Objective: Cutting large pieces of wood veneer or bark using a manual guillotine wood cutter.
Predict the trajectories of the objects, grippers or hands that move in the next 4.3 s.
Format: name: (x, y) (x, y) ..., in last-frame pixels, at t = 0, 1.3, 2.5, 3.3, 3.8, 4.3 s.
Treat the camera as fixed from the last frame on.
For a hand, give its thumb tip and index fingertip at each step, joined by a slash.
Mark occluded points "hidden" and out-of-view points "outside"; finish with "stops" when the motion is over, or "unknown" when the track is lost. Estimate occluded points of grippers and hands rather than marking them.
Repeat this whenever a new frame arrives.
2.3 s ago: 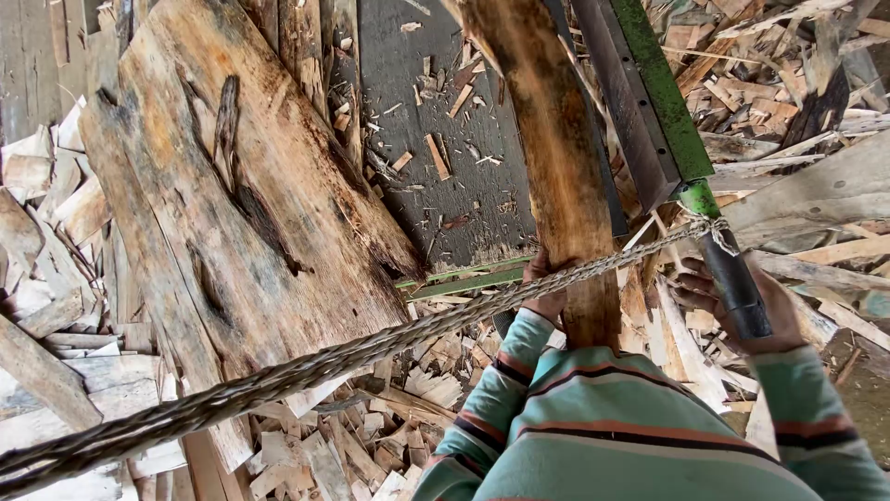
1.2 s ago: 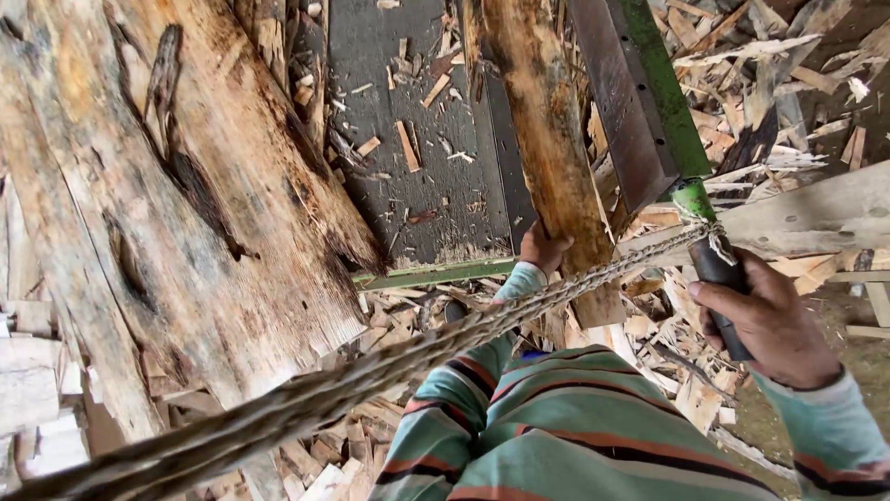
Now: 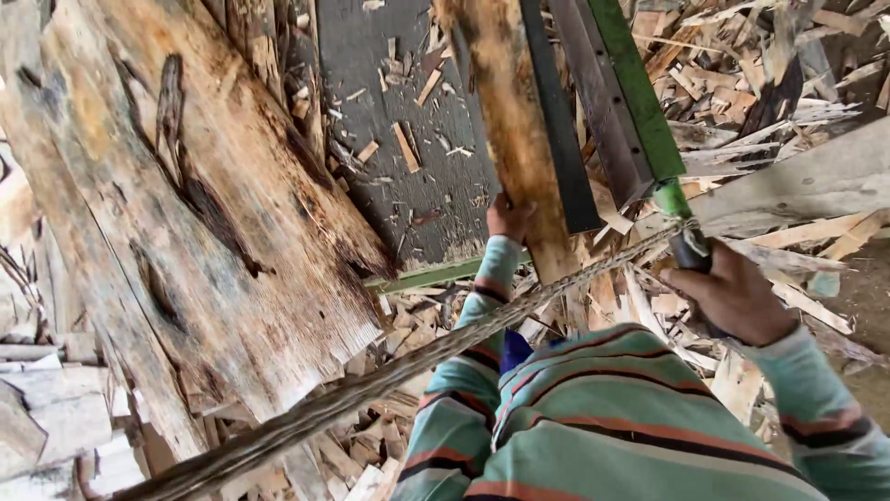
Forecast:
narrow brown veneer strip: (517, 125) (489, 134) (509, 129) (544, 123) (555, 137) (547, 120)
green guillotine blade lever with black handle: (640, 132) (645, 141) (645, 141) (636, 108) (623, 127) (620, 137)
left hand: (531, 204)/(516, 189) (530, 243)/(481, 209) (521, 275)/(518, 269) (568, 273)/(556, 265) (560, 254)/(547, 225) (559, 209)/(540, 180)
right hand: (664, 275)/(683, 278) (687, 353)/(671, 335) (738, 251)/(695, 253) (690, 279)/(694, 272) (664, 282)/(676, 258) (655, 282)/(679, 270)

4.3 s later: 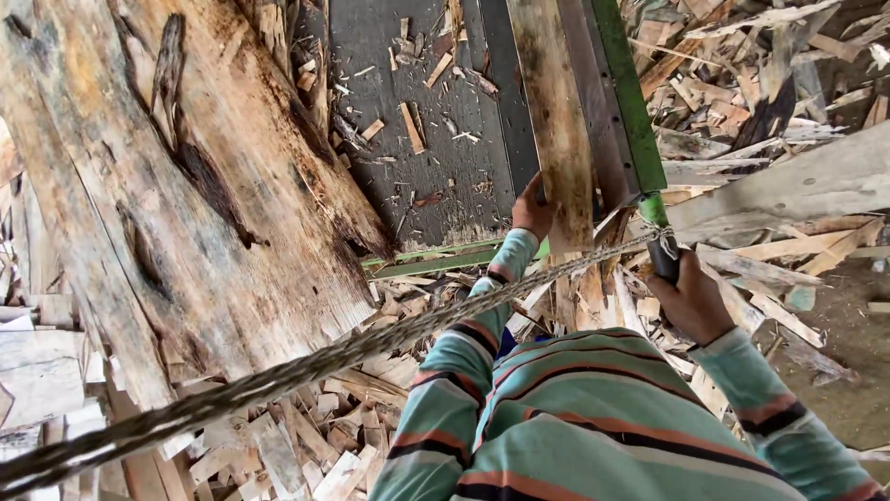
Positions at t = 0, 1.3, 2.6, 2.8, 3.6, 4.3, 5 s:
narrow brown veneer strip: (553, 111) (551, 126) (246, 269) (43, 394) (5, 435) stops
green guillotine blade lever with black handle: (626, 132) (768, 129) stops
large veneer sheet with dark knots: (209, 181) (209, 181) (209, 181) (209, 181) (267, 187) (285, 203) (344, 193)
left hand: (558, 203)/(541, 172) (543, 227)/(548, 222) (231, 311)/(220, 297) outside/(16, 456) (305, 358)/(309, 351) (343, 378)/(346, 371) (371, 367)/(375, 362)
right hand: (651, 280)/(675, 269) (649, 289)/(623, 283) (520, 305)/(515, 296) (302, 336)/(296, 313) (449, 274)/(461, 254) (429, 280)/(423, 265) (509, 292)/(493, 275)

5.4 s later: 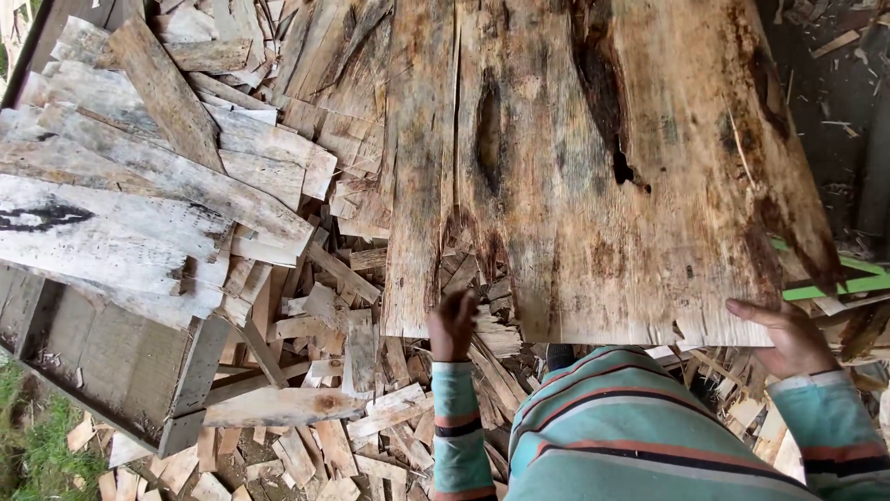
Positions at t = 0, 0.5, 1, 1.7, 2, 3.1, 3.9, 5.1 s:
large veneer sheet with dark knots: (605, 139) (641, 140) (676, 167) (697, 157) (719, 146) stops
long tan veneer strip: (417, 153) (395, 147) (365, 168) (488, 182) outside outside outside outside
left hand: (472, 295)/(466, 292) (401, 266)/(383, 273) (403, 313)/(393, 320) (426, 312)/(422, 286) (529, 314)/(519, 280) (845, 372)/(850, 359) (831, 401)/(830, 381) (849, 323)/(838, 307)
right hand: (739, 307)/(727, 300) (786, 296)/(766, 304) (862, 328)/(829, 332) (793, 349)/(858, 331) (730, 353)/(720, 322) outside outside outside

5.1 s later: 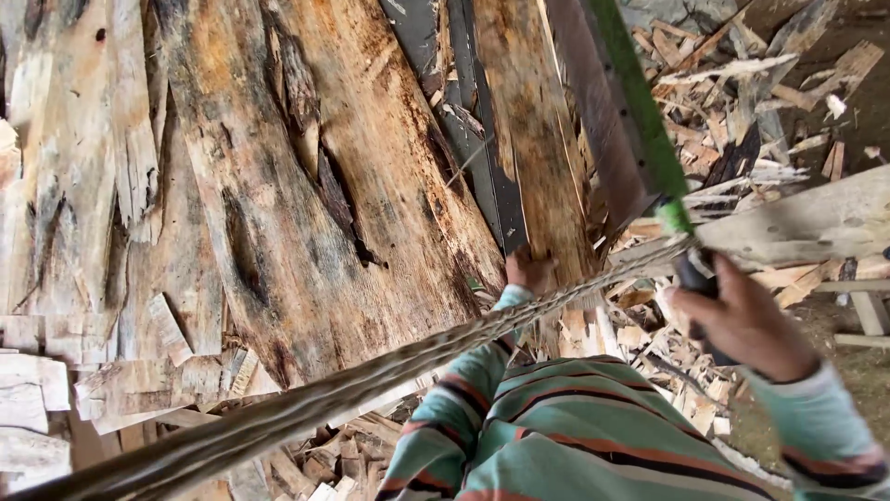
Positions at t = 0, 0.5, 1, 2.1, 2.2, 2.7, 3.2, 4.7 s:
green guillotine blade lever with black handle: (637, 139) (605, 169) (636, 159) (630, 162) (631, 161) (638, 165) (634, 162) (614, 145)
long tan veneer strip: (535, 153) (540, 145) (501, 157) (500, 166) (507, 164) (526, 181) (515, 168) (521, 155)
left hand: (555, 260)/(546, 250) (544, 232)/(539, 228) (498, 292)/(492, 281) (498, 285)/(488, 255) (501, 291)/(493, 266) (505, 302)/(501, 280) (518, 321)/(502, 300) (525, 261)/(506, 226)
right hand: (665, 307)/(673, 273) (619, 314)/(636, 289) (653, 320)/(659, 302) (654, 312)/(675, 290) (654, 313)/(674, 290) (658, 306)/(672, 297) (652, 305)/(672, 296) (644, 307)/(653, 285)

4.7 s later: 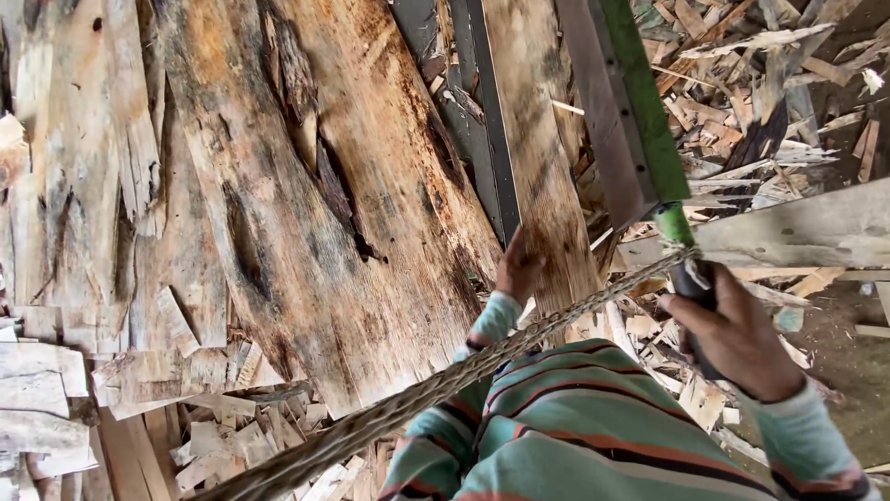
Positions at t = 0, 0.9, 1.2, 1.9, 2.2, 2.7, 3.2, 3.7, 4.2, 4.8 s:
green guillotine blade lever with black handle: (640, 139) (594, 168) (644, 158) (679, 145) (678, 150) (647, 135) stops
long tan veneer strip: (540, 146) (535, 140) (529, 133) (545, 138) (557, 129) (556, 144) (567, 167) (526, 161) (421, 195) outside
left hand: (541, 257)/(522, 220) (537, 235)/(520, 201) (519, 222)/(507, 193) (556, 260)/(540, 231) (566, 244)/(540, 207) (554, 262)/(559, 256) (553, 167)/(546, 151) (520, 161)/(495, 139) (443, 257)/(421, 242) (59, 463)/(74, 454)
right hand: (666, 313)/(676, 289) (603, 312)/(624, 298) (653, 307)/(668, 306) (726, 279)/(674, 277) (714, 303)/(706, 295) (668, 297)/(627, 298) (628, 339)/(624, 317) (616, 318)/(612, 313) (596, 303)/(600, 279) (272, 363)/(255, 308)

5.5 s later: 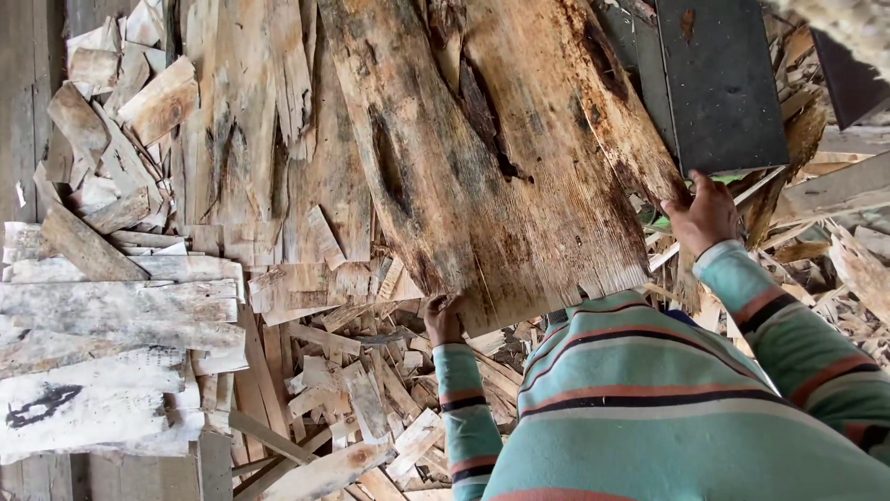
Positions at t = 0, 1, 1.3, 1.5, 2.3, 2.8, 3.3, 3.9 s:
large veneer sheet with dark knots: (498, 139) (509, 155) (526, 153) (522, 159) (487, 159) (495, 154) (499, 160) (511, 182)
dark bark sliver: (480, 111) (480, 111) (480, 111) (480, 111) (460, 107) (658, 99) hidden hidden
left hand: (460, 294)/(447, 295) (472, 314)/(470, 305) (501, 318)/(494, 300) (507, 323)/(499, 301) (481, 321)/(470, 326) (482, 322)/(470, 333) (483, 316)/(477, 327) (482, 332)/(484, 327)
right hand: (666, 204)/(696, 170) (676, 201)/(680, 179) (669, 183)/(684, 147) (554, 167)/(557, 128) (474, 106)/(481, 80) (694, 62)/(683, 51) (789, 201)/(771, 197) (693, 216)/(695, 211)

